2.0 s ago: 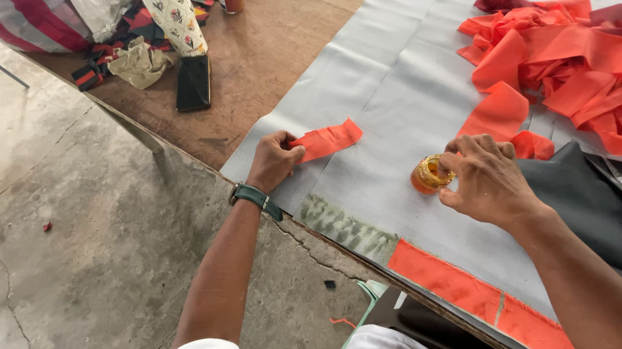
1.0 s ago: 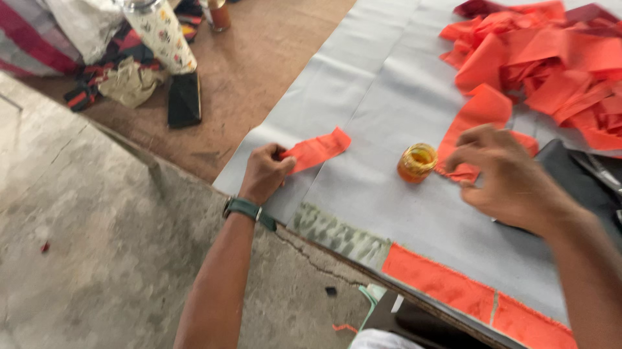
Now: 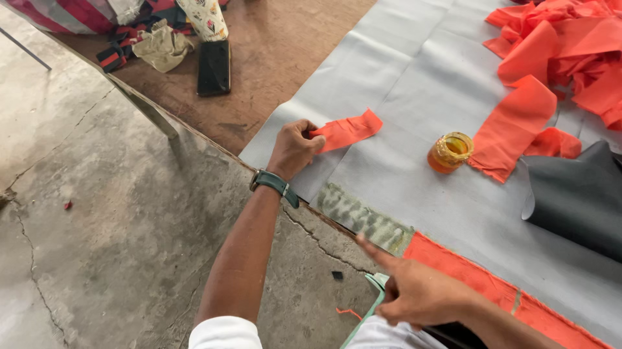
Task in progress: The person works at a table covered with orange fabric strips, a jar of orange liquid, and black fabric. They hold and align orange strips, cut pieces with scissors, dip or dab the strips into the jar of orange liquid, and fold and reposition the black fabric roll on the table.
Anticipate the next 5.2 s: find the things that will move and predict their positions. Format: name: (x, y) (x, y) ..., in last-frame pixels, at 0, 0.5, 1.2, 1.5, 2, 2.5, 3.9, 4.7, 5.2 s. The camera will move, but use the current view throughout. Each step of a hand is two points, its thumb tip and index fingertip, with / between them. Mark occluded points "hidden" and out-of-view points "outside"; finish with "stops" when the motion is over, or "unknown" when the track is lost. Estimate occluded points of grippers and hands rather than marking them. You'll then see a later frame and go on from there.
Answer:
short orange fabric strip: (346, 131) (348, 126) (347, 126) (348, 128) (348, 134) (349, 132) (349, 127) (385, 218) (373, 219)
left hand: (322, 137)/(320, 136) (322, 132)/(321, 132) (322, 129)/(321, 130) (324, 131)/(322, 132) (325, 139)/(322, 140) (327, 137)/(324, 136) (328, 124)/(324, 126) (357, 205)/(353, 200) (343, 205)/(333, 188)
right hand: (385, 307)/(364, 232) (350, 246)/(345, 188) (357, 232)/(329, 192) (389, 205)/(349, 193) (442, 263)/(410, 244) (448, 266)/(413, 233) (399, 237)/(370, 208) (411, 235)/(410, 180) (406, 242)/(418, 203)

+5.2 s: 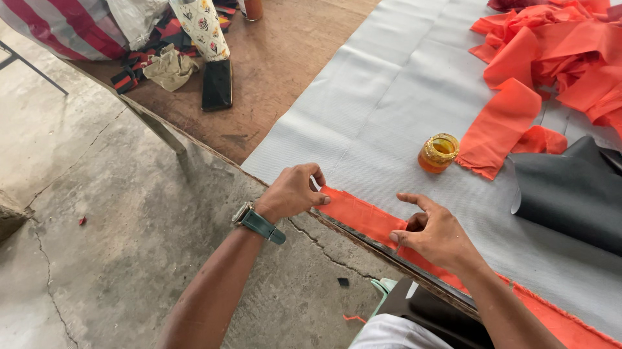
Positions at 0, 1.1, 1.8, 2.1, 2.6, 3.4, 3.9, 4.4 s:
small glass jar of orange glue: (438, 153) (438, 153) (438, 153) (438, 153) (441, 153) (416, 244) (419, 231) (410, 215)
left hand: (329, 202)/(320, 188) (333, 206)/(322, 190) (337, 206)/(333, 200) (311, 179)/(306, 173) (329, 177)/(319, 164) (337, 203)/(330, 177) (337, 201)/(331, 176) (338, 205)/(336, 193)
right hand: (389, 235)/(401, 199) (389, 242)/(405, 204) (396, 248)/(410, 203) (458, 224)/(504, 177) (432, 169)/(463, 114) (413, 263)/(412, 189) (413, 253)/(406, 177) (408, 231)/(395, 161)

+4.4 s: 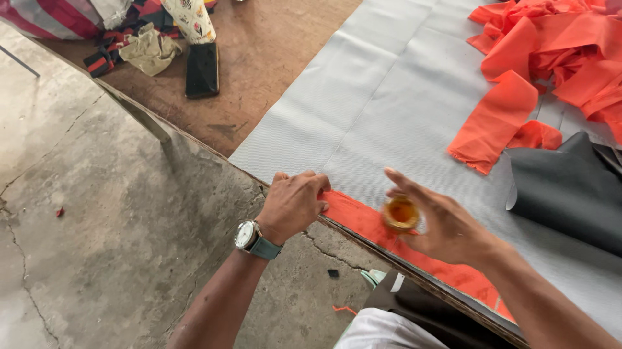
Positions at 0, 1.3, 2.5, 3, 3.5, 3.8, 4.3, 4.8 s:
small glass jar of orange glue: (400, 214) (393, 184) (327, 152) (434, 213) (381, 203) (353, 206) (329, 187) (401, 216)
left hand: (326, 206)/(325, 193) (370, 267)/(368, 230) (341, 237)/(341, 205) (331, 201)/(325, 184) (293, 161)/(277, 139) (294, 159)/(277, 139) stops
right hand: (399, 235)/(387, 162) (391, 206)/(398, 143) (331, 174)/(323, 115) (427, 236)/(436, 165) (377, 227)/(377, 161) (354, 228)/(346, 169) (332, 211)/(315, 150) (402, 242)/(401, 171)

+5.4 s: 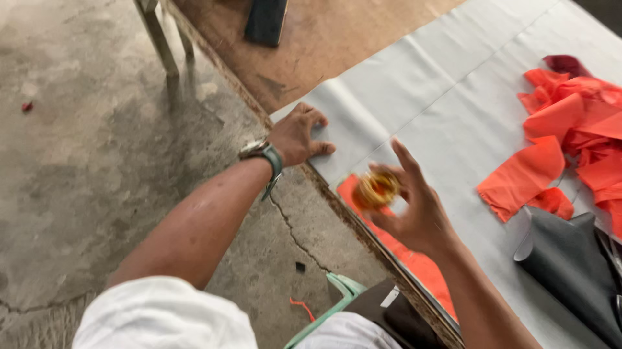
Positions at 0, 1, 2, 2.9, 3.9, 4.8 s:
small glass jar of orange glue: (375, 190) (423, 244) (377, 157) (436, 240) (380, 181) (423, 180)
left hand: (335, 151)/(321, 124) (335, 151)/(323, 124) (346, 156)/(322, 121) (357, 189)/(343, 128) (350, 153)/(345, 121) (350, 225)/(358, 200)
right hand: (370, 213)/(399, 141) (406, 267)/(452, 201) (366, 179)/(393, 109) (420, 263)/(449, 189) (373, 208)/(387, 136) (404, 205)/(429, 150)

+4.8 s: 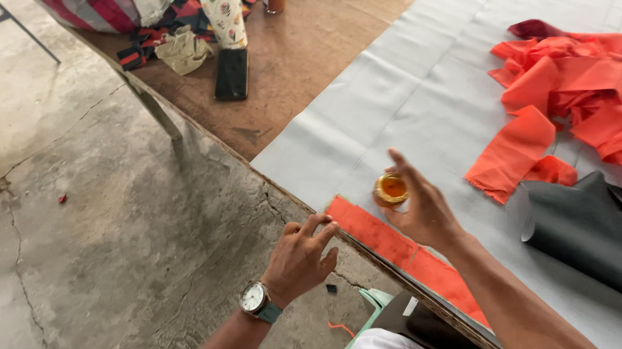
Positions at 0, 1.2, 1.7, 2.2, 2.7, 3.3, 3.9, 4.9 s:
small glass jar of orange glue: (391, 191) (492, 263) (399, 243) (419, 210) outside outside outside (611, 326)
large grey and black fabric sheet: (429, 138) (429, 138) (429, 138) (429, 138) (427, 193) (587, 263) (542, 208) (542, 208)
left hand: (334, 251)/(335, 225) (370, 273)/(369, 263) (326, 196)/(322, 181) (335, 195)/(319, 176) (380, 253)/(367, 227) outside (408, 226)/(381, 208) outside
right hand: (381, 218)/(387, 162) (478, 285)/(513, 208) (395, 259)/(395, 199) (410, 236)/(423, 158) outside outside outside (585, 344)/outside

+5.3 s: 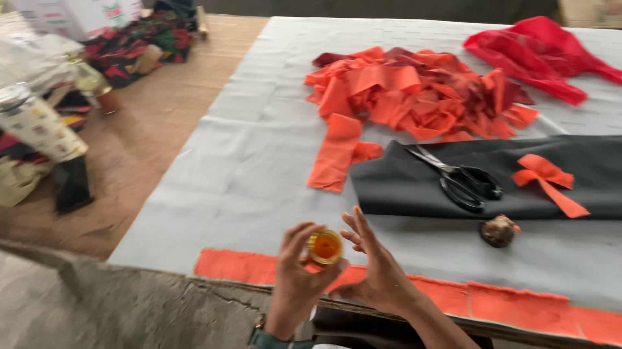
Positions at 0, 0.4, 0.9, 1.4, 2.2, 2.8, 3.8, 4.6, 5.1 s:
short orange fabric strip: (237, 266) (237, 266) (237, 266) (199, 254) (270, 195) (309, 193) (307, 171) (318, 174) (300, 190)
small glass jar of orange glue: (323, 247) (278, 261) (222, 262) (195, 260) (238, 236) (247, 239) stops
large grey and black fabric sheet: (292, 189) (292, 189) (292, 189) (269, 193) (333, 197) (365, 219) (380, 207) (410, 224) (395, 237)
black-handled scissors: (457, 177) (457, 177) (457, 177) (457, 177) (457, 177) (457, 177) (516, 193) (406, 272) (406, 272)
brown glue-crusted jar lid: (498, 231) (498, 231) (498, 231) (498, 231) (498, 231) (498, 231) (498, 231) (498, 231) (513, 222)
left hand: (344, 260)/(326, 225) (300, 273)/(279, 236) (245, 272)/(223, 237) (218, 270)/(195, 239) (260, 246)/(231, 220) (332, 188)/(339, 192) (336, 164)/(337, 168) (323, 185)/(324, 188) (323, 195)/(325, 197)
right hand: (332, 299)/(361, 209) (330, 315)/(322, 227) (322, 292)/(325, 219) (311, 273)/(290, 220) (361, 181)/(381, 130) (395, 197)/(412, 145) (520, 220)/(521, 154) (525, 210)/(538, 170) (516, 231)/(535, 162)

